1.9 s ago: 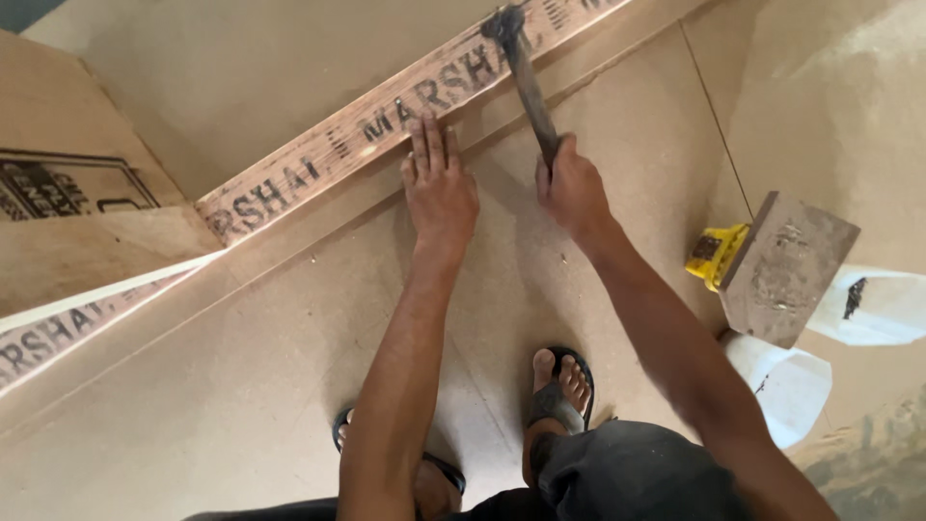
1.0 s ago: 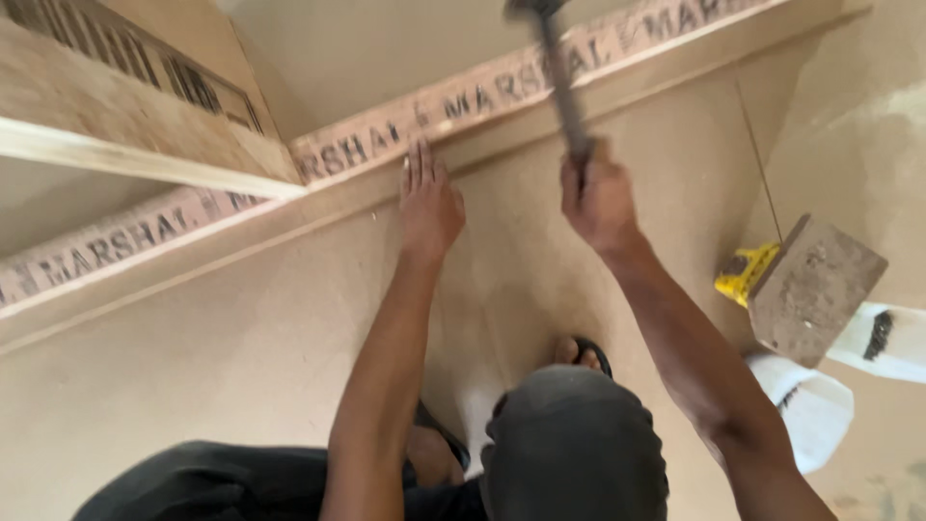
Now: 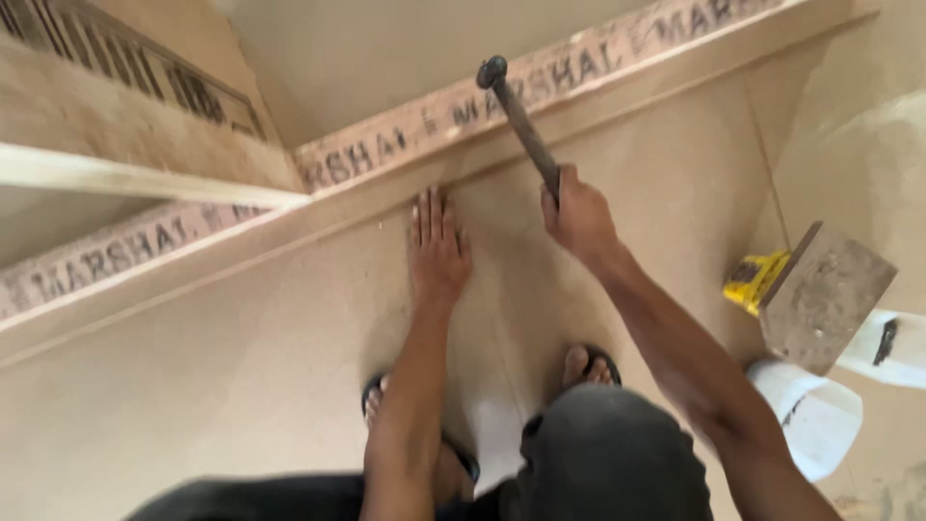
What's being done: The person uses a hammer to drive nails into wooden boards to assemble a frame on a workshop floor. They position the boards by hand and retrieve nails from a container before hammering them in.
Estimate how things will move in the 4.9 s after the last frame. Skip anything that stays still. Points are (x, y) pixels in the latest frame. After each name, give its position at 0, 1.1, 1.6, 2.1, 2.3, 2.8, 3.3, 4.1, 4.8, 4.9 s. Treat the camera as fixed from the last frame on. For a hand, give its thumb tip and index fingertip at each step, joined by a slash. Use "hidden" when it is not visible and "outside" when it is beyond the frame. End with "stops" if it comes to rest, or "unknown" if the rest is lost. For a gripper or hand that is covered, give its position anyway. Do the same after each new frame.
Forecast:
ball-peen hammer: (527, 136) (529, 144) (527, 138) (570, 119) (451, 168) (453, 151) (487, 168) (483, 168) (577, 172) (624, 152)
left hand: (465, 233)/(446, 197) (464, 236)/(448, 200) (462, 236)/(447, 201) (425, 244)/(407, 216) (427, 249)/(408, 220) (427, 250)/(407, 220) (427, 245)/(408, 218) (426, 242)/(409, 215) (459, 224)/(444, 189) (522, 203)/(517, 160)
right hand: (545, 199)/(558, 186) (544, 197)/(557, 187) (541, 201)/(556, 190) (530, 188)/(544, 175) (491, 202)/(505, 193) (487, 202)/(505, 186) (483, 215)/(501, 206) (483, 219)/(498, 206) (569, 216)/(583, 207) (612, 197)/(626, 191)

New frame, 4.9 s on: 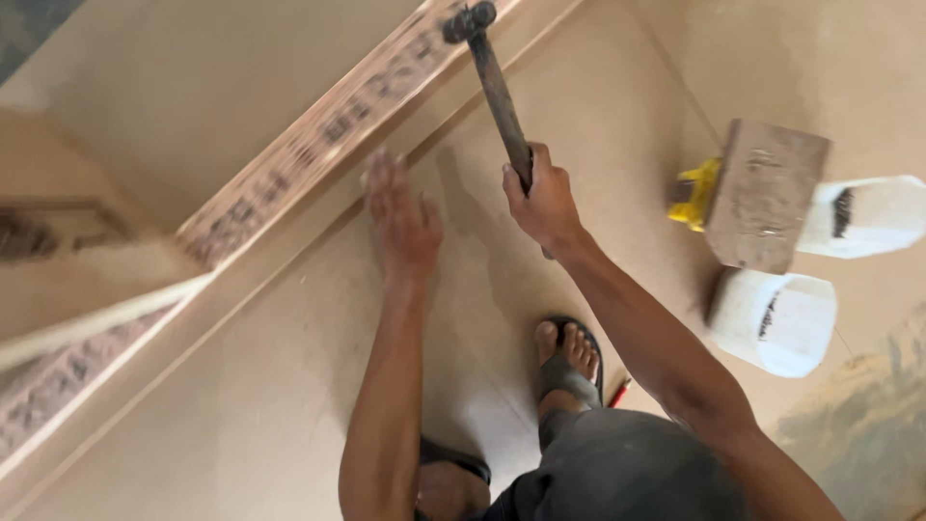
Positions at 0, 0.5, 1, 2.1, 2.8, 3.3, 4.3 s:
ball-peen hammer: (502, 113) (556, 14) outside (571, 13) (541, 32) outside outside
left hand: (424, 201)/(398, 160) (486, 95)/(465, 55) (480, 95)/(463, 56) (486, 104)/(472, 62) (476, 96)/(467, 56) (477, 97)/(470, 59) (480, 96)/(481, 53)
right hand: (507, 165)/(521, 152) (562, 61)/(581, 54) (560, 47)/(579, 38) (563, 67)/(580, 61) (545, 88)/(564, 80) outside (614, 4)/(632, 6)

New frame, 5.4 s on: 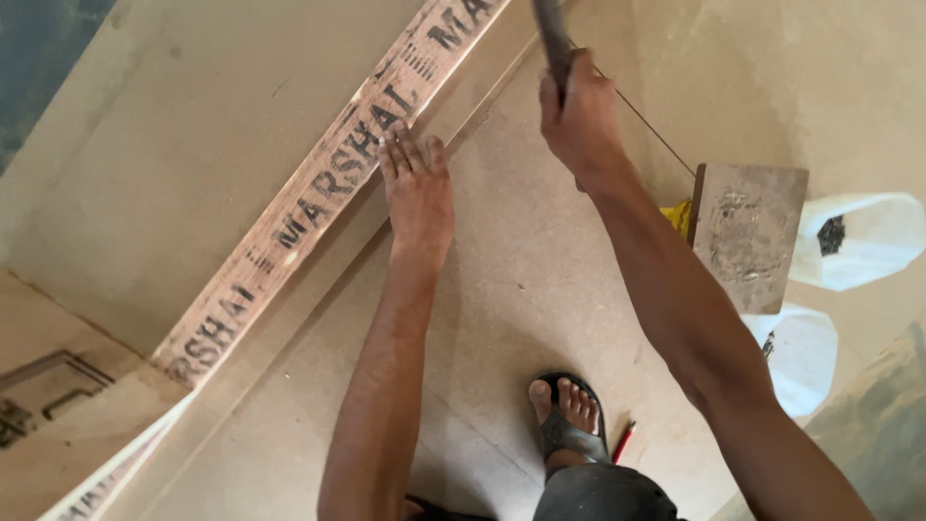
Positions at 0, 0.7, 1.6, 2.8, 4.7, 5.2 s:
ball-peen hammer: (553, 36) (582, 55) (502, 242) (493, 251) stops
left hand: (434, 184)/(429, 138) (438, 183)/(435, 133) (270, 352)/(223, 400) (263, 393)/(210, 433) (355, 105)/(290, 68) (350, 102)/(292, 65)
right hand: (545, 77)/(560, 71) (567, 83)/(582, 75) (488, 283)/(495, 291) (245, 398)/(212, 386) unknown

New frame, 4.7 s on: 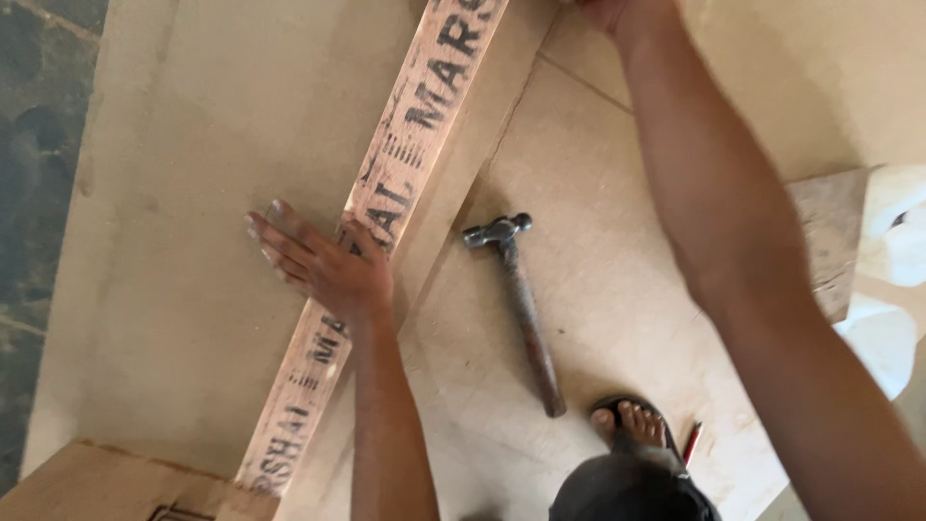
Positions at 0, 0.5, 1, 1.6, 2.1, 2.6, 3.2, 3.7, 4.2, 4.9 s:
ball-peen hammer: (524, 307) (524, 307) (524, 307) (524, 307) (524, 307) (524, 307) (519, 298) (679, 146) (655, 114) (652, 17)
small metal nail: hidden hidden hidden hidden outside (749, 215) (545, 68) hidden hidden hidden
left hand: (347, 215)/(270, 203) (340, 211)/(269, 196) (330, 213)/(273, 204) (457, 180)/(436, 128) (746, 278)/(773, 235) (735, 241)/(745, 211) (547, 80)/(555, 60) outside outside outside

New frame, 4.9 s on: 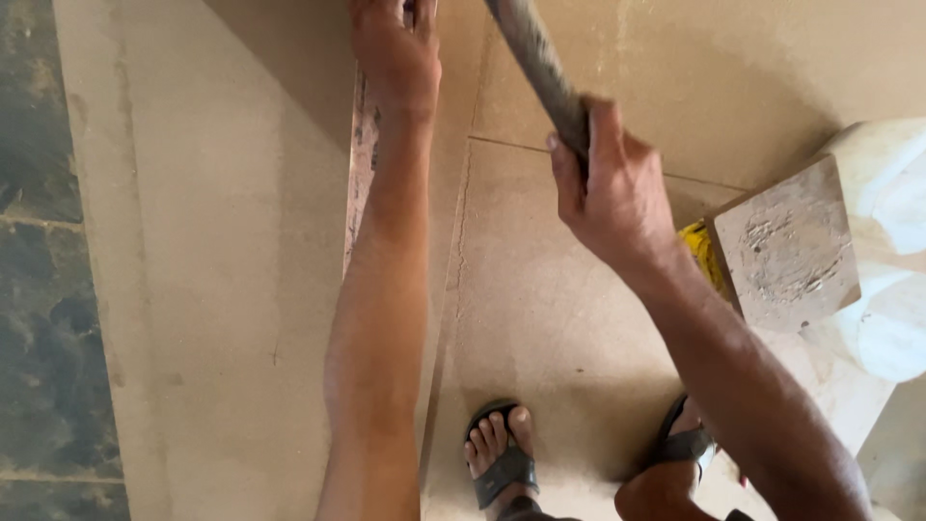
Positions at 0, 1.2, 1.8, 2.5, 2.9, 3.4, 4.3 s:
ball-peen hammer: (554, 90) (532, 69) (657, 73) (523, 69) (509, 64) (549, 54) (539, 69)
left hand: outside (440, 145)/(419, 95) (439, 146)/(419, 93) (440, 148)/(418, 91) (441, 148)/(417, 93) stops
right hand: (560, 133)/(574, 115) (534, 121)/(555, 107) (599, 149)/(655, 97) (537, 134)/(564, 112) (524, 126)/(549, 100) (555, 102)/(570, 75) (552, 124)/(570, 95)

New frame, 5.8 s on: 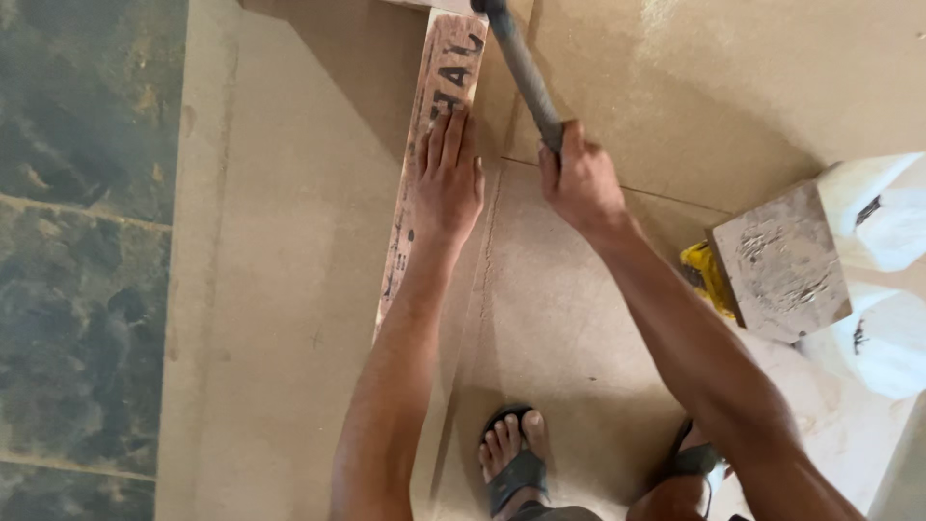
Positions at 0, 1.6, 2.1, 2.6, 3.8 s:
ball-peen hammer: (535, 94) (602, 137) stops
right hand: (544, 144)/(555, 139) (591, 188)/(623, 146) (548, 118)/(547, 67) unknown

